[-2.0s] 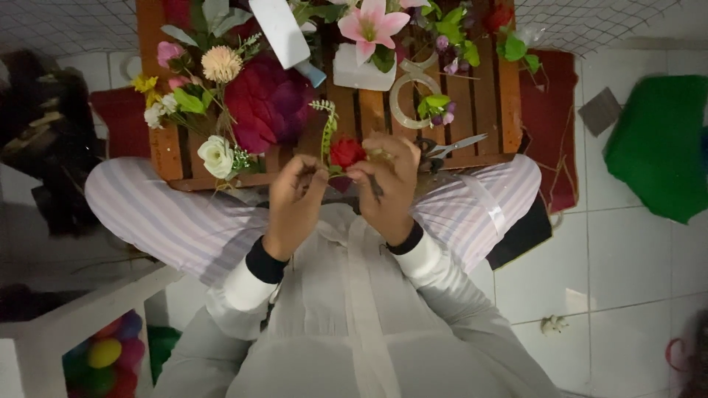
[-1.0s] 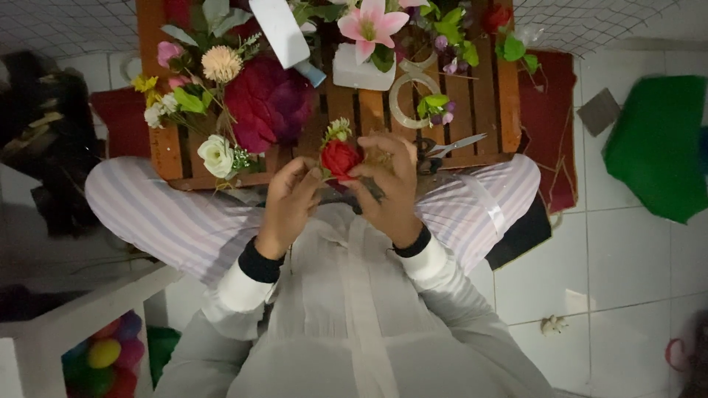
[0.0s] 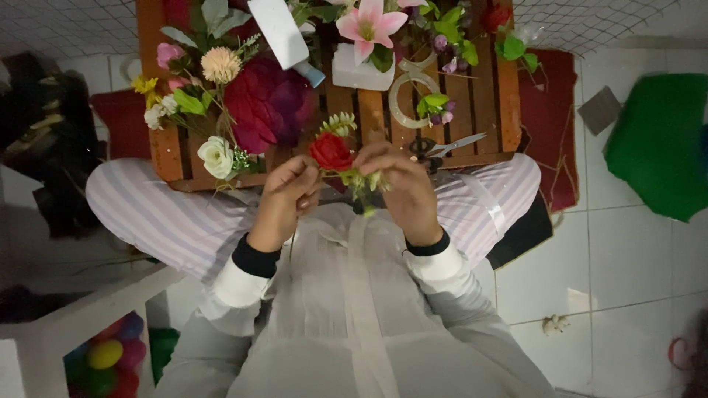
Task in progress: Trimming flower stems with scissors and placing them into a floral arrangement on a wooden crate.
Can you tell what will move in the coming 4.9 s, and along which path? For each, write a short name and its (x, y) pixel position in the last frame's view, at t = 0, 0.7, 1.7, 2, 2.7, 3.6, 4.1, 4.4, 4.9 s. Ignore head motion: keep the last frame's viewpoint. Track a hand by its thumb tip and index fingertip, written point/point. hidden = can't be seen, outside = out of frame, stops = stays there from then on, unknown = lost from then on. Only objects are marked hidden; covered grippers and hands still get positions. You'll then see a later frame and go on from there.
red rose with green sprigs: (332, 154) (321, 158) (341, 169) (338, 164) (342, 167) (346, 167) (343, 146) (345, 140) (351, 121)
left hand: (311, 166)/(314, 178) (310, 170)/(316, 167) (323, 180)/(319, 181) (319, 176)/(318, 178) (325, 176)/(327, 186) (325, 171)/(325, 176) (326, 163)/(324, 165) (323, 152)/(327, 152) (330, 142)/(335, 142)
right hand: (389, 165)/(358, 176) (351, 177)/(339, 172) (353, 168)/(354, 187) (331, 191)/(347, 178) (349, 172)/(348, 181) (361, 162)/(360, 181) (341, 156)/(356, 153) (358, 130)/(356, 152) (354, 135)/(369, 124)

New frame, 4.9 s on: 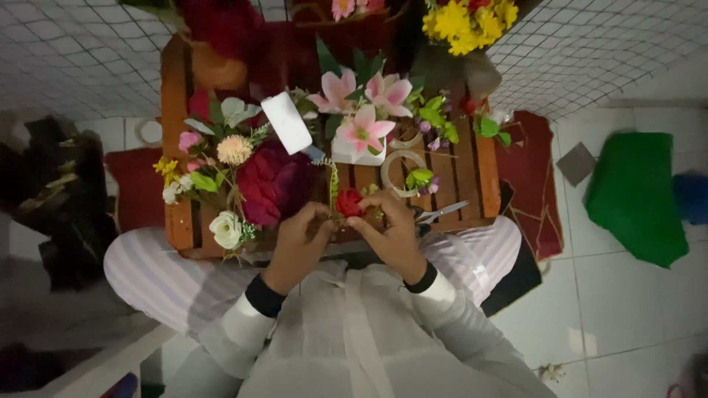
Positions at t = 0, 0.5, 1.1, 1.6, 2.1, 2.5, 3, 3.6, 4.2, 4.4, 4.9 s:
red rose with green sprigs: (346, 202) (349, 201) (354, 204) (354, 196) (353, 200) (352, 195) (351, 195) (345, 190) (335, 185) stops
left hand: (329, 219)/(333, 218) (331, 215)/(334, 215) (334, 213)/(336, 214) (334, 212)/(337, 213) (334, 212)/(337, 212) (328, 209)/(334, 205) (333, 210)/(336, 207) (338, 213)/(336, 213) (326, 202)/(324, 203) (327, 206)/(327, 206) (328, 205)/(330, 207)
right hand: (349, 216)/(361, 206) (366, 201)/(360, 202) (366, 199)/(364, 208) (346, 210)/(364, 200) (367, 192)/(366, 213) (367, 191)/(362, 203) (358, 195)/(362, 206) (348, 198)/(348, 188) (368, 206)/(361, 201) (373, 200)/(373, 181) (356, 201)/(353, 187)

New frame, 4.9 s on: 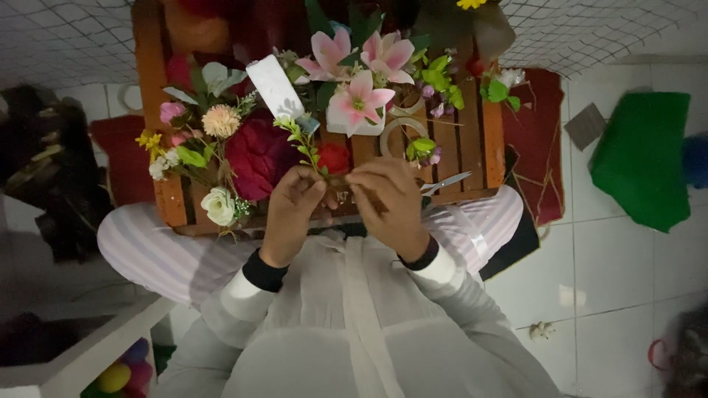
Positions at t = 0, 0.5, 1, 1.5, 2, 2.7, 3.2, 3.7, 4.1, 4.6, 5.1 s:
red rose with green sprigs: (333, 160) (335, 163) (338, 168) (336, 164) (333, 161) (335, 162) (329, 161) (330, 163) (336, 168) (335, 172) (338, 175)
right hand: (351, 181)/(348, 167) (349, 173)/(341, 167) (347, 175)/(343, 173) (347, 172)/(345, 179) (347, 171)/(347, 172) (346, 171)/(352, 171) (359, 169)/(346, 162) (337, 178)/(340, 177) (364, 162)/(360, 167) (346, 180)/(348, 164) (357, 171)/(353, 187)

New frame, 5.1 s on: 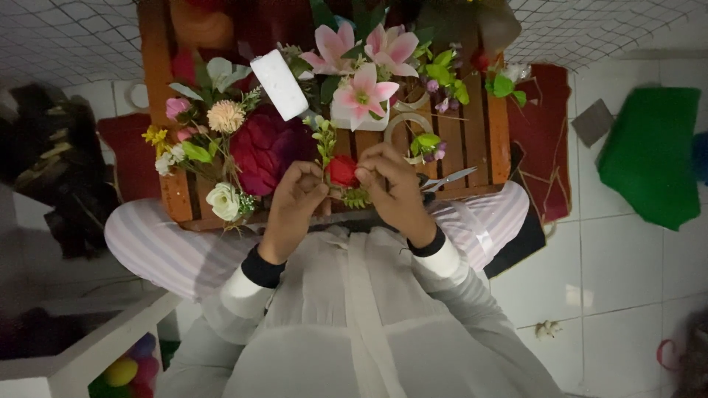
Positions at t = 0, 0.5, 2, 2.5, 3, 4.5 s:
red rose with green sprigs: (341, 170) (343, 169) (355, 167) (341, 172) (340, 180) (355, 172)
left hand: (325, 181)/(322, 176) (326, 185)/(324, 171) (342, 189)/(333, 181) (322, 181)/(320, 180) (329, 194)/(325, 178) (342, 182)/(344, 179)
right hand: (360, 166)/(356, 182) (342, 180)/(360, 180) (343, 180)/(366, 182) (348, 180)/(364, 190) (345, 180)/(357, 195) (340, 186)/(366, 181)

